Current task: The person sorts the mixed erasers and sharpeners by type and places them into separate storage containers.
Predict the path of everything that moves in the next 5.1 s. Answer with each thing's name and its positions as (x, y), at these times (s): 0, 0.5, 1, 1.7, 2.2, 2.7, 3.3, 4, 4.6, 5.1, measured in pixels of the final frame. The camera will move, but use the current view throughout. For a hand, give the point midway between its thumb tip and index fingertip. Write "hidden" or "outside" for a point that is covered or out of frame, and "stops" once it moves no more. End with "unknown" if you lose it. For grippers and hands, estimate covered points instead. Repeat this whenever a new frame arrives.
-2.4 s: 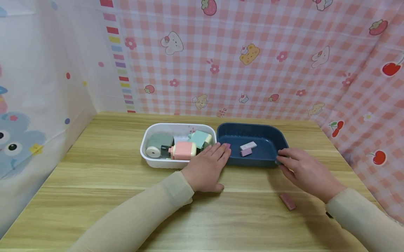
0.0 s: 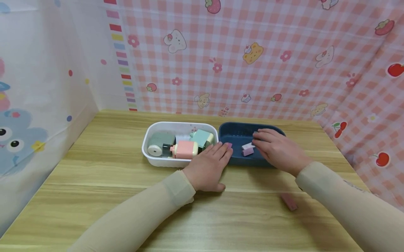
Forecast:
right hand: (250, 145) (246, 144) (244, 143) (241, 142) (241, 141) (239, 142) (237, 145) (241, 145) (249, 153) (260, 168)

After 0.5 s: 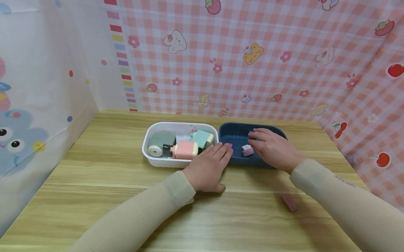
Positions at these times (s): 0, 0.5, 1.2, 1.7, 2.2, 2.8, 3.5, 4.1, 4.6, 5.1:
right hand: (246, 144) (244, 143) (242, 142) (241, 141) (239, 142) (237, 145) (241, 146) (249, 153) (260, 168) (272, 190)

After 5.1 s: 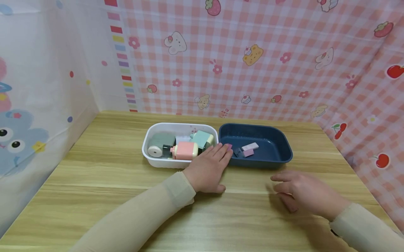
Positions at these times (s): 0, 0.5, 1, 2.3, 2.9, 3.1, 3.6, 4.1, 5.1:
dusty pink rectangular eraser: (289, 204) hidden hidden (286, 204) (283, 202) (282, 200) (279, 193) (280, 188) (274, 171)
right hand: (272, 191) (276, 203) (276, 205) (279, 202) (278, 204) (277, 203) (275, 195) (274, 188) (269, 172)

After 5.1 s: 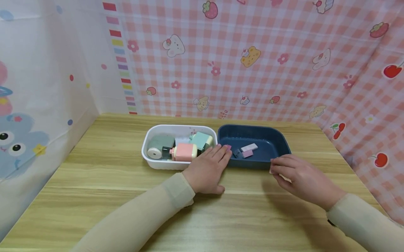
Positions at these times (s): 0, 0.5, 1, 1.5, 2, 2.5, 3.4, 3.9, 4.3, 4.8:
dusty pink rectangular eraser: (272, 172) (267, 166) (263, 161) (259, 155) (255, 149) hidden hidden hidden hidden hidden
right hand: (268, 172) (262, 167) (259, 163) (255, 158) (250, 151) (246, 147) (239, 146) (236, 146) (234, 146) (231, 147)

